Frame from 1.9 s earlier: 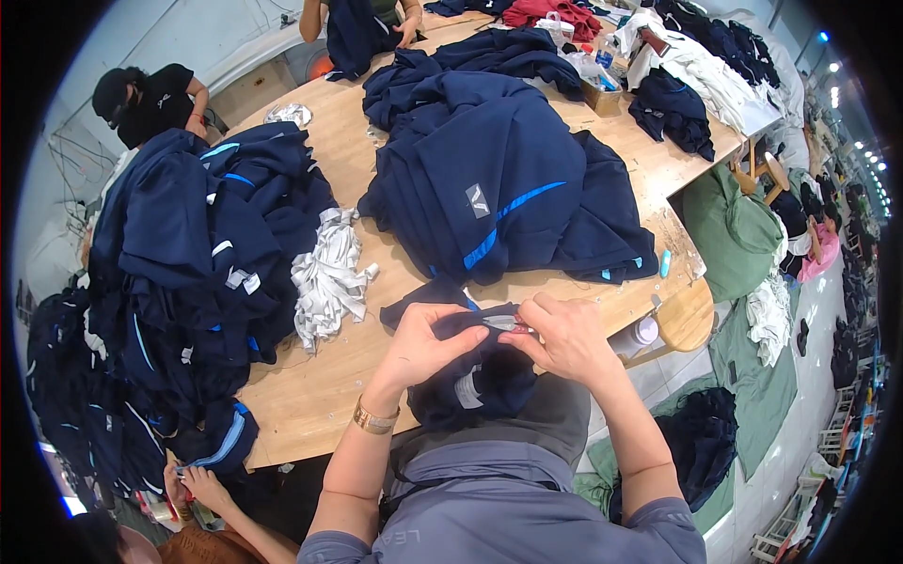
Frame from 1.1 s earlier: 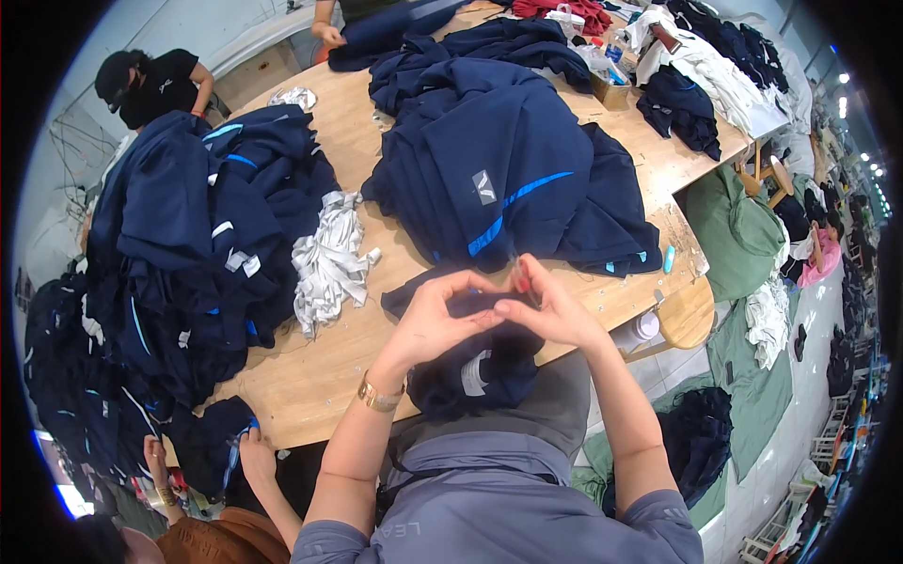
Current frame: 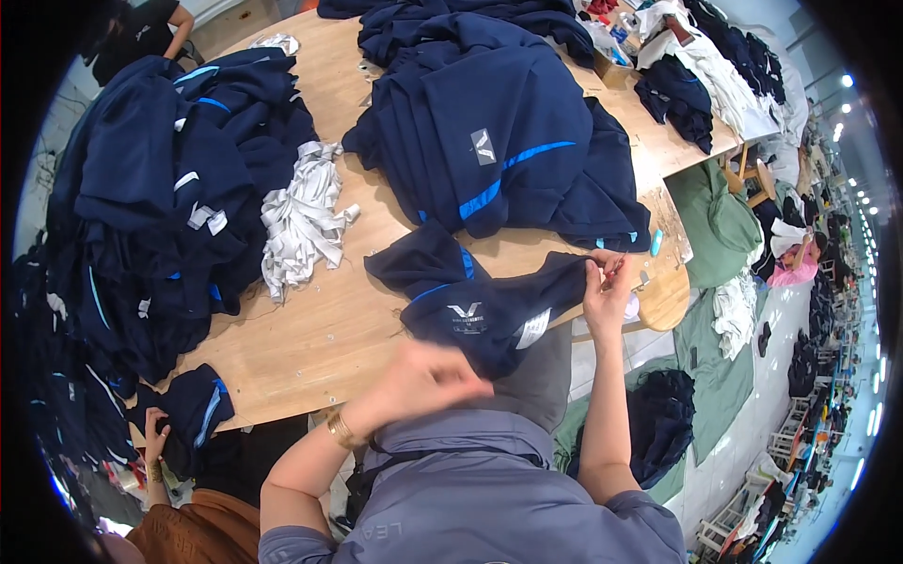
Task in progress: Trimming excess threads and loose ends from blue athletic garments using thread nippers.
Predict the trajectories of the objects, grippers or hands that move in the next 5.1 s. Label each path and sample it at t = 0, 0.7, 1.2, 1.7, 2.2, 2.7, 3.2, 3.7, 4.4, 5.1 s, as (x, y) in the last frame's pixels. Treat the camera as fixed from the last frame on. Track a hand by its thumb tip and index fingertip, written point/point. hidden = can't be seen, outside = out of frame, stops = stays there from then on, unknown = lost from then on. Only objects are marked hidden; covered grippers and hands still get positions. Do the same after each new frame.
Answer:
navy shorts with blue stripe: (480, 310) (473, 329) (475, 301) (470, 306) (465, 297) (462, 299) (455, 307) (429, 309) (327, 205) (463, 116)
red-handled thread nippers: (602, 271) (517, 251) (677, 288) (564, 229) (617, 261) (535, 277) (600, 240) (489, 252) (476, 296) (775, 96)
left hand: (477, 382)/(463, 382) (479, 299)/(460, 283) (452, 311)/(438, 287) (421, 275)/(417, 259) (405, 263)/(422, 241) (435, 252)/(455, 220) (411, 310)/(409, 247) (360, 275)/(389, 250) (208, 79)/(200, 70) (198, 48)/(202, 27)
right hand: (589, 263)/(602, 268) (475, 276)/(507, 265) (667, 258)/(670, 276) (528, 240)/(550, 238) (607, 238)/(615, 249) (506, 259)/(524, 265) (564, 234)/(575, 245) (477, 318)/(501, 285) (423, 366)/(459, 323) (724, 81)/(755, 95)

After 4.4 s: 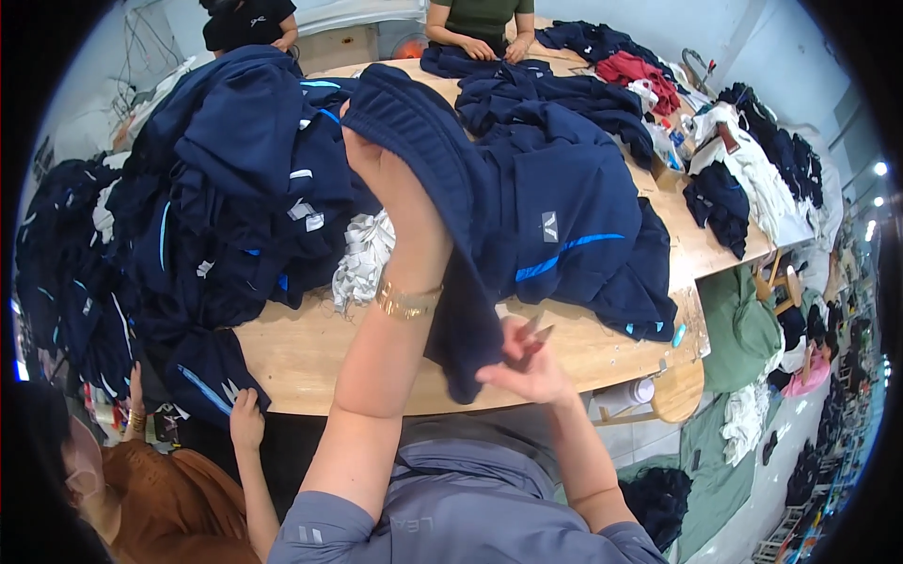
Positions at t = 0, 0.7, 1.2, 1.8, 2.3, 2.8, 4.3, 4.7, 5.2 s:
navy shorts with blue stripe: (454, 233) (561, 199) (503, 350) (483, 366) (493, 356) (488, 355) (484, 361) (491, 362) (493, 357)
red-handled thread nippers: (533, 337) (786, 205) (637, 271) (557, 359) (529, 328) (513, 343) (536, 325) (597, 334) (538, 338)
left hand: (397, 105)/(389, 94) (382, 73)/(390, 58) (433, 263)/(431, 235) (485, 315)/(473, 315) (486, 298)/(486, 311) (490, 298)/(489, 312) (475, 328)/(484, 311) (474, 321)/(495, 305) (480, 314)/(499, 293)
right hand: (477, 382)/(514, 356) (747, 196)/(771, 206) (622, 292)/(635, 282) (532, 355)/(544, 362) (524, 335)/(525, 347) (504, 352)/(522, 352) (511, 330)/(528, 331) (569, 321)/(579, 335) (529, 343)/(546, 351)

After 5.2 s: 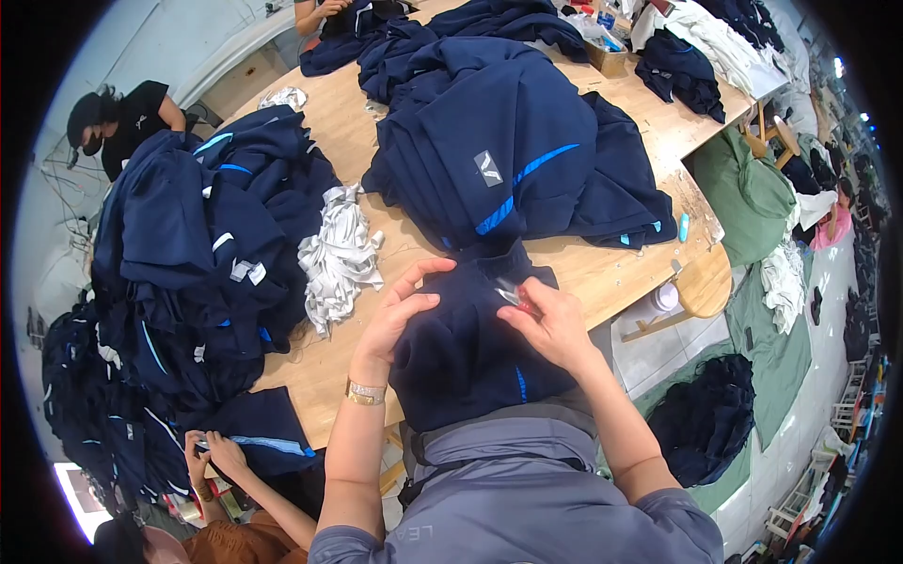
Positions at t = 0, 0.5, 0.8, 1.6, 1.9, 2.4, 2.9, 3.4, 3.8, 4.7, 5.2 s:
navy shorts with blue stripe: (470, 338) (470, 338) (471, 337) (471, 337) (478, 333) (484, 334) (494, 342) (490, 332) (490, 334) (484, 339) (480, 330)
red-handled thread nippers: (515, 298) (508, 308) (502, 308) (543, 280) (534, 304) (582, 280) (560, 273) (556, 273) (557, 274) (519, 302) (553, 287)
left hand: (438, 301)/(451, 267) (440, 304)/(456, 272) (443, 303)/(459, 271) (415, 292)/(402, 304) (448, 321)/(419, 326) (445, 341)/(427, 352) (502, 289)/(481, 286) (496, 295)/(483, 269) (494, 303)/(480, 288) (490, 300)/(473, 289) (469, 349)/(440, 365)
right hand: (505, 308)/(529, 307) (498, 324)/(531, 314) (493, 326)/(528, 312) (515, 295)/(535, 294) (496, 315)/(515, 313) (553, 284)/(566, 294) (546, 271)/(544, 285) (525, 281)/(537, 282) (515, 283)/(531, 280) (506, 315)/(531, 315) (546, 295)/(546, 314)

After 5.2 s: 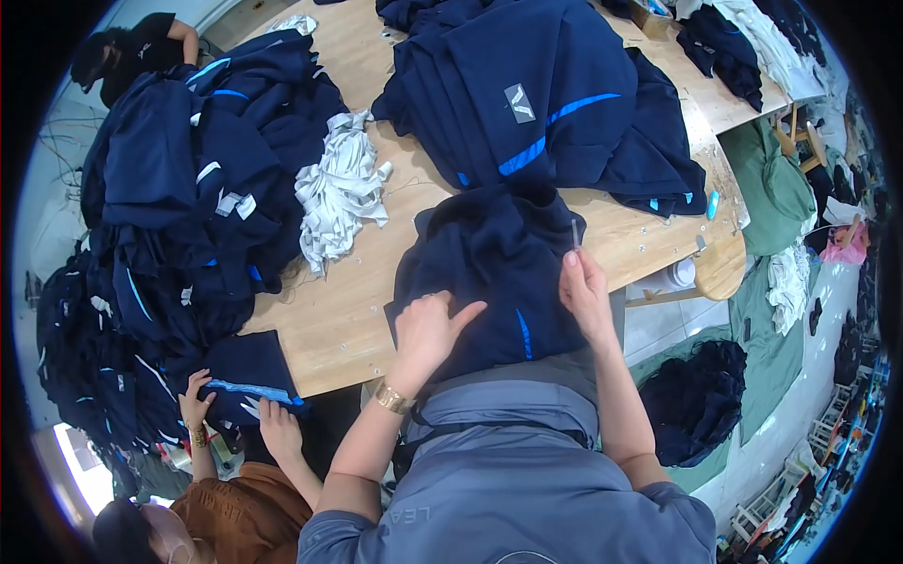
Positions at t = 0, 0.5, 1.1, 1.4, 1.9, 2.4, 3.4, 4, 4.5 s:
navy shorts with blue stripe: (491, 282) (488, 274) (489, 271) (488, 273) (502, 267) (486, 265) (468, 262) (477, 260) (469, 251)
red-handled thread nippers: (576, 244) (520, 306) (512, 310) (534, 279) (594, 275) (580, 199) (586, 256) (554, 287) (513, 305)
left hand: (476, 301)/(443, 315) (471, 275)/(470, 301) (476, 276)/(471, 308) (460, 264)/(470, 286) (425, 220)/(411, 211) (364, 176)/(358, 163) (421, 238)/(402, 245) (425, 229)/(439, 243) (419, 233)/(443, 232)
right hand: (567, 252)/(564, 272) (510, 319)/(540, 315) (507, 325)/(538, 317) (511, 307)/(541, 290) (572, 279)/(602, 283) (549, 198)/(566, 201) (561, 252)/(583, 259) (528, 285)/(546, 290) (495, 279)/(513, 288)

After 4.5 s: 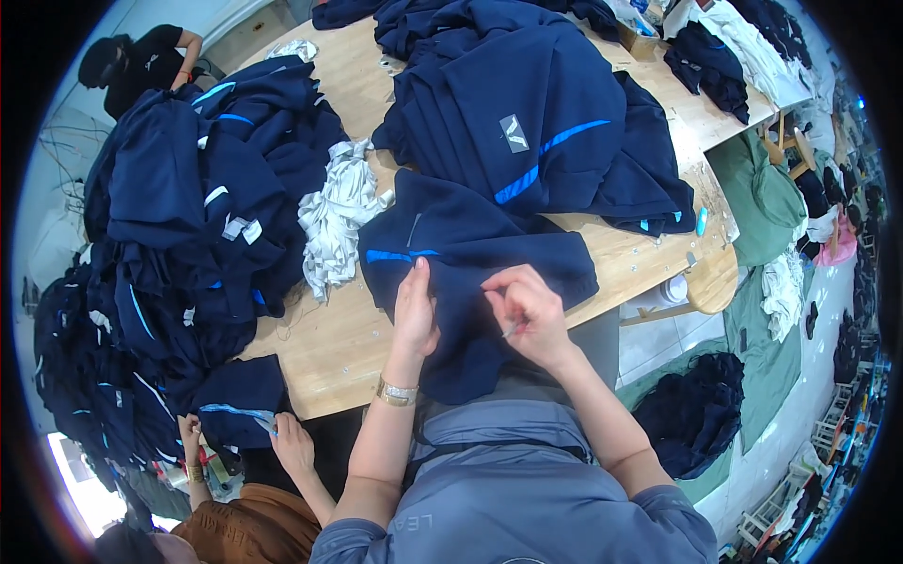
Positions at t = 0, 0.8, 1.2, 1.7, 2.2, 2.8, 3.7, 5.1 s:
red-handled thread nippers: (512, 326) (504, 332) (503, 326) (508, 289) (498, 296) (582, 271) (571, 278) (541, 295)
left hand: (421, 258)/(444, 256) (462, 271)/(445, 275) (463, 272)/(446, 283) (451, 267)/(445, 280) (453, 269)/(442, 282) (458, 286)/(445, 273) (515, 290)/(509, 293) (511, 282)/(504, 294)
right hand: (494, 301)/(512, 309) (492, 298)/(507, 307) (499, 293)/(508, 300) (495, 303)/(524, 297) (488, 309)/(515, 301) (566, 269)/(570, 282) (548, 289)/(557, 290) (539, 310)/(563, 296)

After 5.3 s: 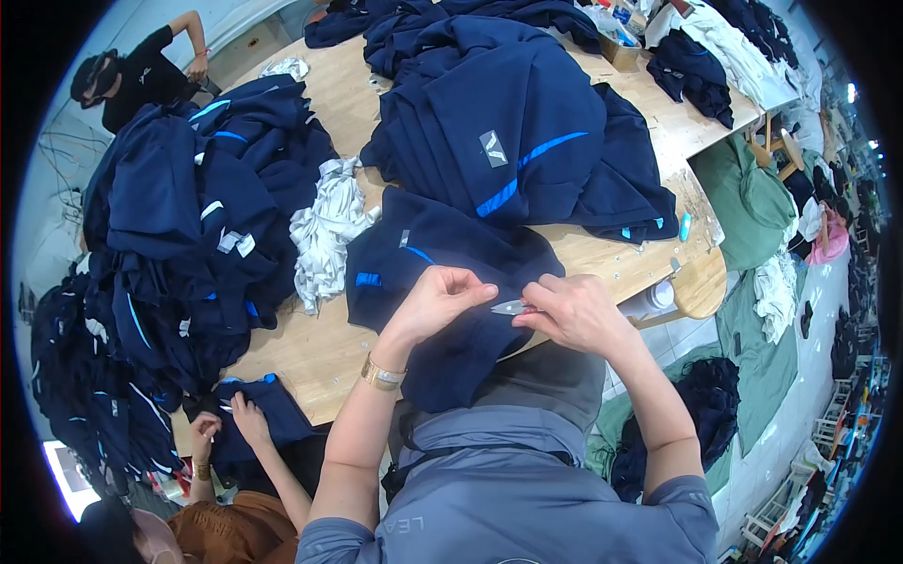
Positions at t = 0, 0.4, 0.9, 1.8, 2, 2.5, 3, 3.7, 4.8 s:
red-handled thread nippers: (515, 307) (506, 314) (536, 266) (518, 304) (518, 304) (591, 255) (564, 257) (568, 266) (573, 272)
left hand: (496, 291)/(484, 303) (504, 298)/(488, 313) (496, 292)/(486, 305) (495, 288)/(487, 307) (496, 289)/(487, 307) (496, 286)/(492, 280) (386, 266)/(373, 268) (436, 293)/(459, 300) (457, 301)/(464, 300)
right hand: (520, 322)/(540, 305) (511, 331)/(533, 302) (519, 301)/(527, 288) (518, 321)/(542, 303) (517, 320)/(541, 304) (595, 257)/(584, 275) (575, 252)/(557, 278) (535, 270)/(553, 280) (550, 267)/(561, 275)

